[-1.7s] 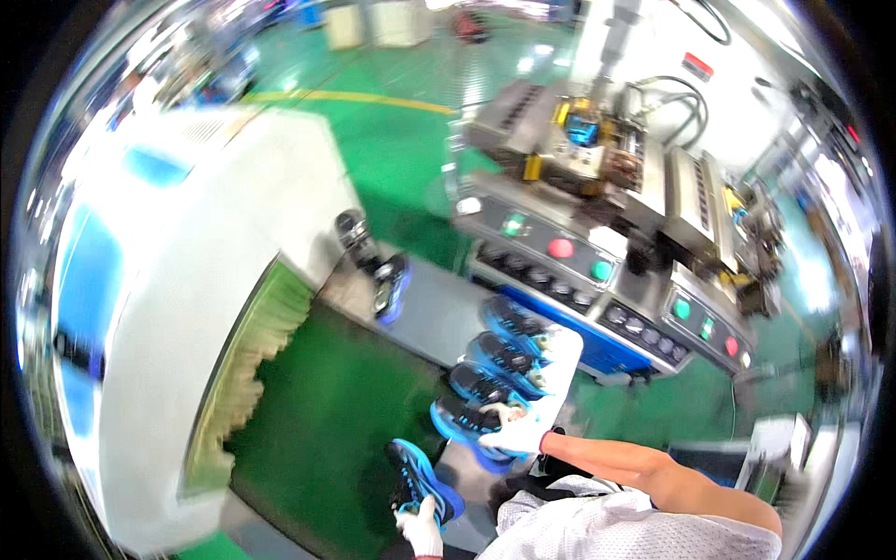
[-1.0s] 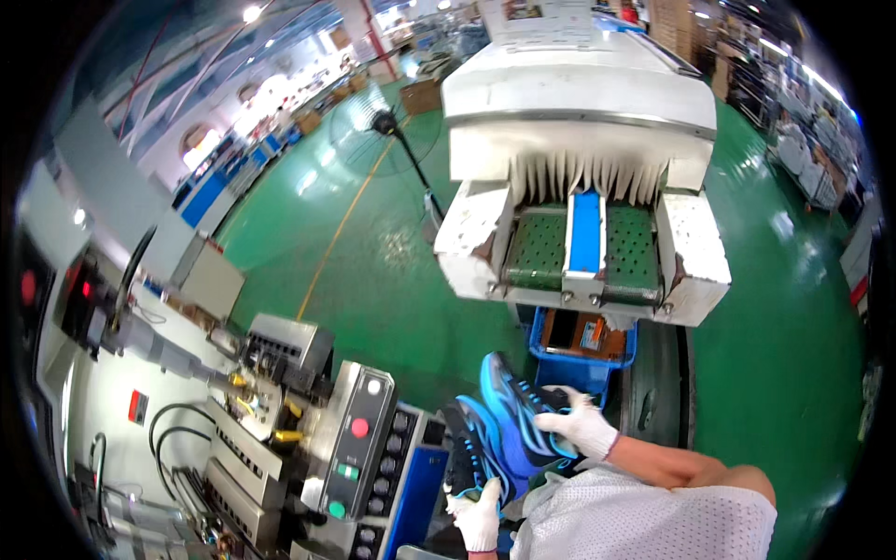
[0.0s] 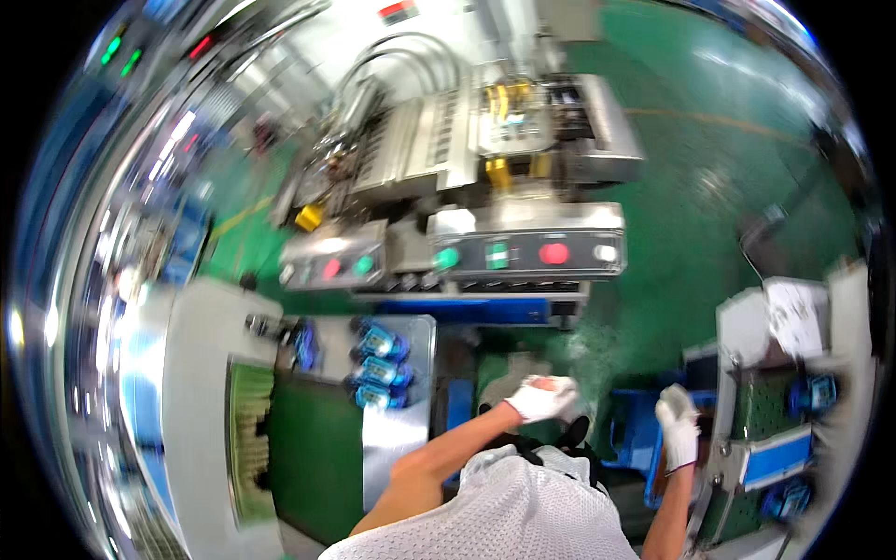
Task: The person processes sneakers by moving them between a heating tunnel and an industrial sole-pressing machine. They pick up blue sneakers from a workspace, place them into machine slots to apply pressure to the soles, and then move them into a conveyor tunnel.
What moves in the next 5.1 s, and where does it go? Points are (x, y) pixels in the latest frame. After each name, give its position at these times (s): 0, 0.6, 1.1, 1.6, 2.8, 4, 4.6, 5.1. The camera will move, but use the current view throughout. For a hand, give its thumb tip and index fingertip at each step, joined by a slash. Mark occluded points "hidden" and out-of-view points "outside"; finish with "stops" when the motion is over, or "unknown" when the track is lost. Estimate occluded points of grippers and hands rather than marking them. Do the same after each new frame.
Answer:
blue and black sneaker: hidden hidden hidden hidden (494, 274) (535, 137) (534, 119) (534, 119)
blue and black sneaker: hidden (511, 123) (511, 123) (511, 123) (511, 123) (394, 321) (372, 424) (366, 416)
left hand: (574, 397)/(569, 394) (341, 443)/(328, 439) (275, 429)/(270, 434) (288, 429)/(280, 434) (440, 206)/(427, 171) (383, 360)/(371, 341) (397, 421)/(375, 435) (368, 425)/(365, 423)
right hand: (661, 406)/(672, 388) (425, 353)/(424, 325) (410, 338)/(410, 308) (418, 337)/(414, 307) (505, 299)/(505, 298) (533, 141)/(547, 139) (495, 167)/(502, 139) (473, 303)/(450, 263)

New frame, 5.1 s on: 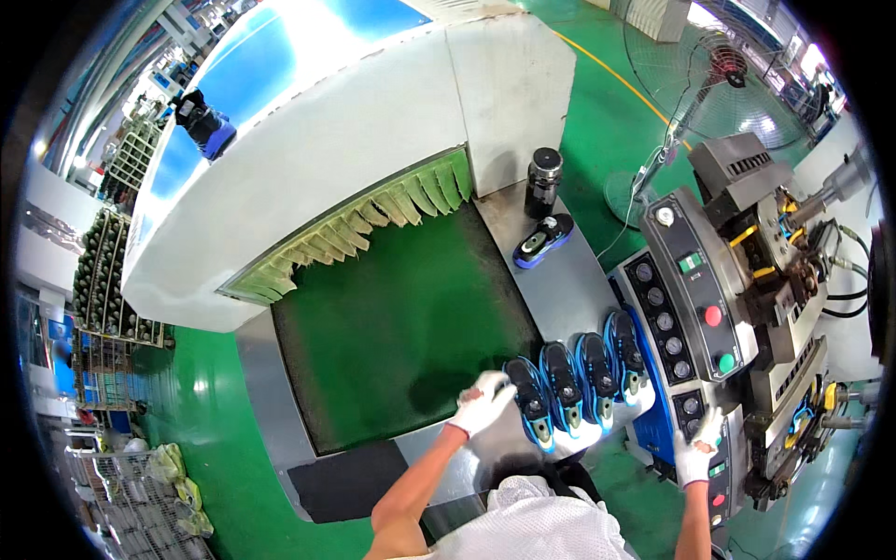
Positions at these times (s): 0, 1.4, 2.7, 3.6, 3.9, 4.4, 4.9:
blue and black sneaker: hidden (367, 269) (760, 419) (773, 246) (738, 244) (760, 240) (767, 237)
blue and black sneaker: (783, 234) (783, 234) (783, 234) (681, 258) (513, 359) (483, 412) (505, 417)
left hand: (511, 393)/(503, 379) (361, 275)/(343, 255) (772, 250)/(773, 219) (667, 278)/(652, 233) (504, 391)/(467, 375) (499, 423)/(454, 423) (535, 443)/(505, 422)
right hand: (681, 438)/(714, 408) (567, 401)/(565, 379) (757, 450)/(756, 418) (774, 248)/(773, 248) (738, 236)/(738, 239) (754, 220)/(753, 222) (685, 374)/(705, 343)

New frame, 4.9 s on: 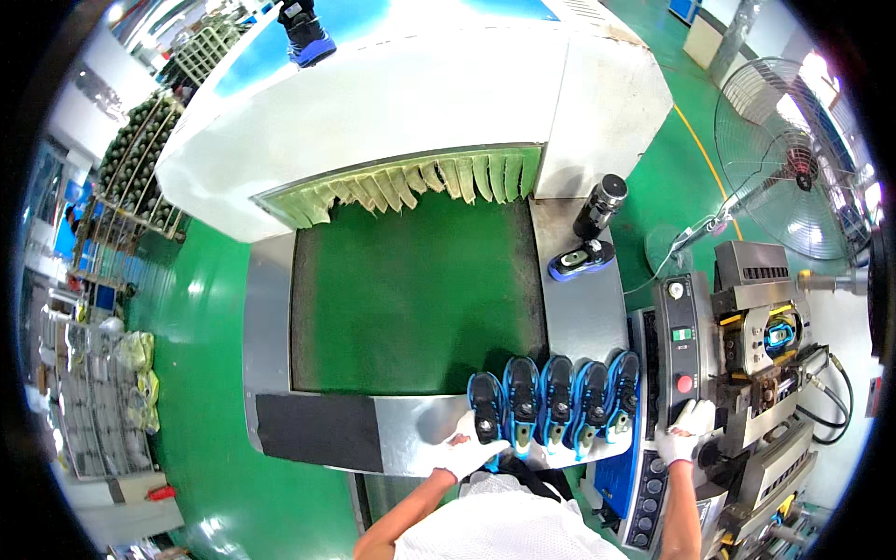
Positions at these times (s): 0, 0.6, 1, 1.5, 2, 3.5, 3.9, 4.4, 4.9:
blue and black sneaker: (762, 521) (762, 521) (762, 521) (762, 521) (762, 521) (762, 521) (746, 502) (757, 517) (643, 473)
blue and black sneaker: hidden hidden hidden (452, 221) (473, 323) outside outside outside (744, 494)
left hand: (506, 447)/(484, 418) (437, 180)/(433, 179) (428, 170)/(419, 162) (451, 219)/(438, 203) (461, 337)/(453, 305) (741, 524)/(760, 498) (741, 505)/(754, 483) (760, 509)/(759, 486) (595, 470)/(609, 439)
right hand: (661, 432)/(689, 410) (575, 420)/(591, 402) (568, 411)/(583, 401) (565, 411)/(578, 399) (557, 397)/(582, 384) outside outside outside (745, 493)/(744, 497)

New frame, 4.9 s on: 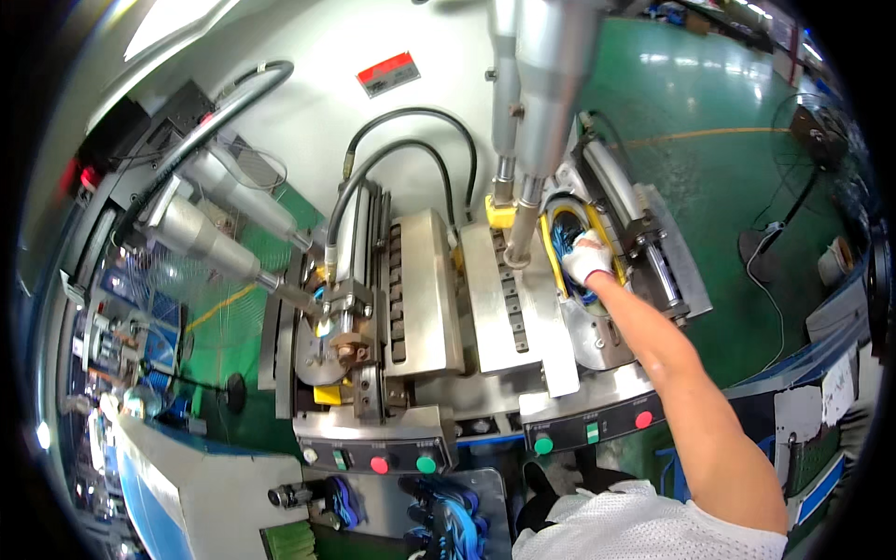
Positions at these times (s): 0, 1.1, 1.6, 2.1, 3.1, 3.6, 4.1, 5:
blue and black sneaker: (459, 529) outside outside outside outside outside outside outside
blue and black sneaker: (570, 249) (593, 233) (593, 233) (593, 233) (593, 233) (593, 233) (593, 233) hidden
left hand: outside/(424, 555) outside outside outside outside outside outside outside
right hand: (568, 249)/(577, 241) (546, 489)/(532, 456) outside (637, 537)/(645, 536) (609, 536)/(614, 536) (649, 488)/(656, 489) (563, 535)/(552, 513) outside

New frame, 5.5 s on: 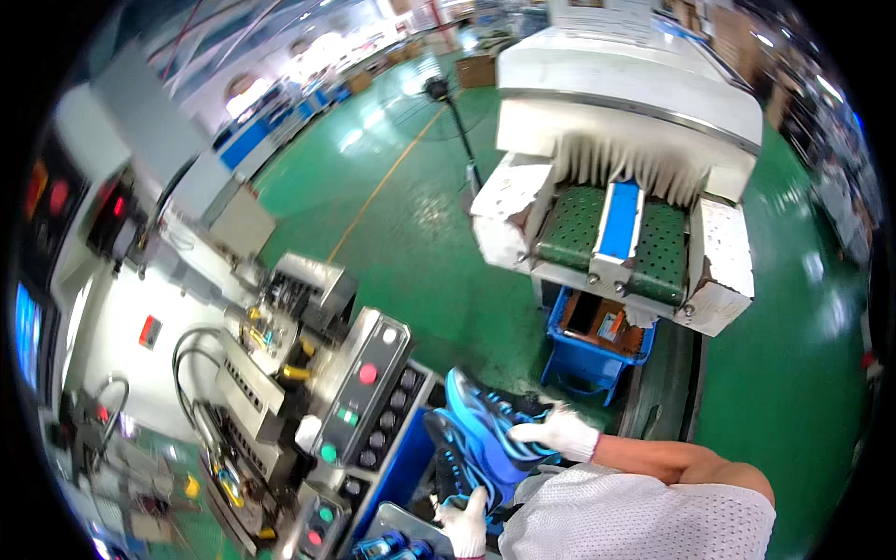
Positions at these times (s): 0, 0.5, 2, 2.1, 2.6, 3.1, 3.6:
blue and black sneaker: (465, 465) (577, 184) hidden hidden hidden hidden hidden
blue and black sneaker: (497, 417) (665, 217) hidden hidden hidden hidden hidden
left hand: (484, 491)/(449, 479) (581, 203)/(553, 179) outside outside outside outside outside
right hand: (516, 434)/(547, 411) (655, 237)/(687, 225) (391, 493)/(365, 486) (392, 488)/(365, 484) (386, 483)/(364, 477) (389, 487)/(366, 484) (398, 531)/(369, 520)

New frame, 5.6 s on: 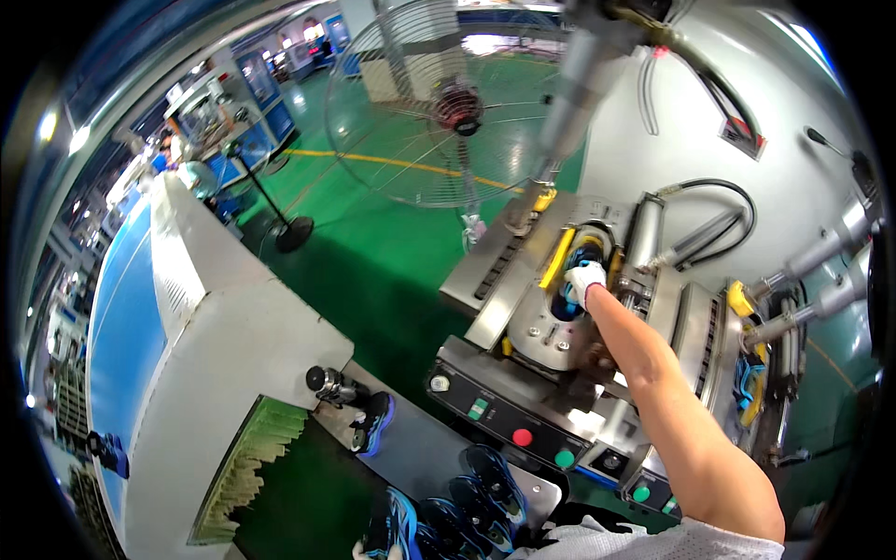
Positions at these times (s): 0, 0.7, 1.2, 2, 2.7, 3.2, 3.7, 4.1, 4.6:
blue and black sneaker: (392, 526) outside outside outside stops
blue and black sneaker: (578, 277) (585, 259) stops
left hand: (397, 548)/(362, 542) outside outside outside/(410, 553) outside/(407, 550) outside/(415, 551) outside/(416, 552) outside/(413, 553) outside/(411, 552)
right hand: (568, 274)/(569, 272) (553, 327)/(563, 283) (547, 467)/(541, 447) outside/(440, 542) (450, 542)/(434, 522) (462, 534)/(443, 517) (462, 533)/(442, 516) (458, 538)/(440, 518) (450, 540)/(433, 519)

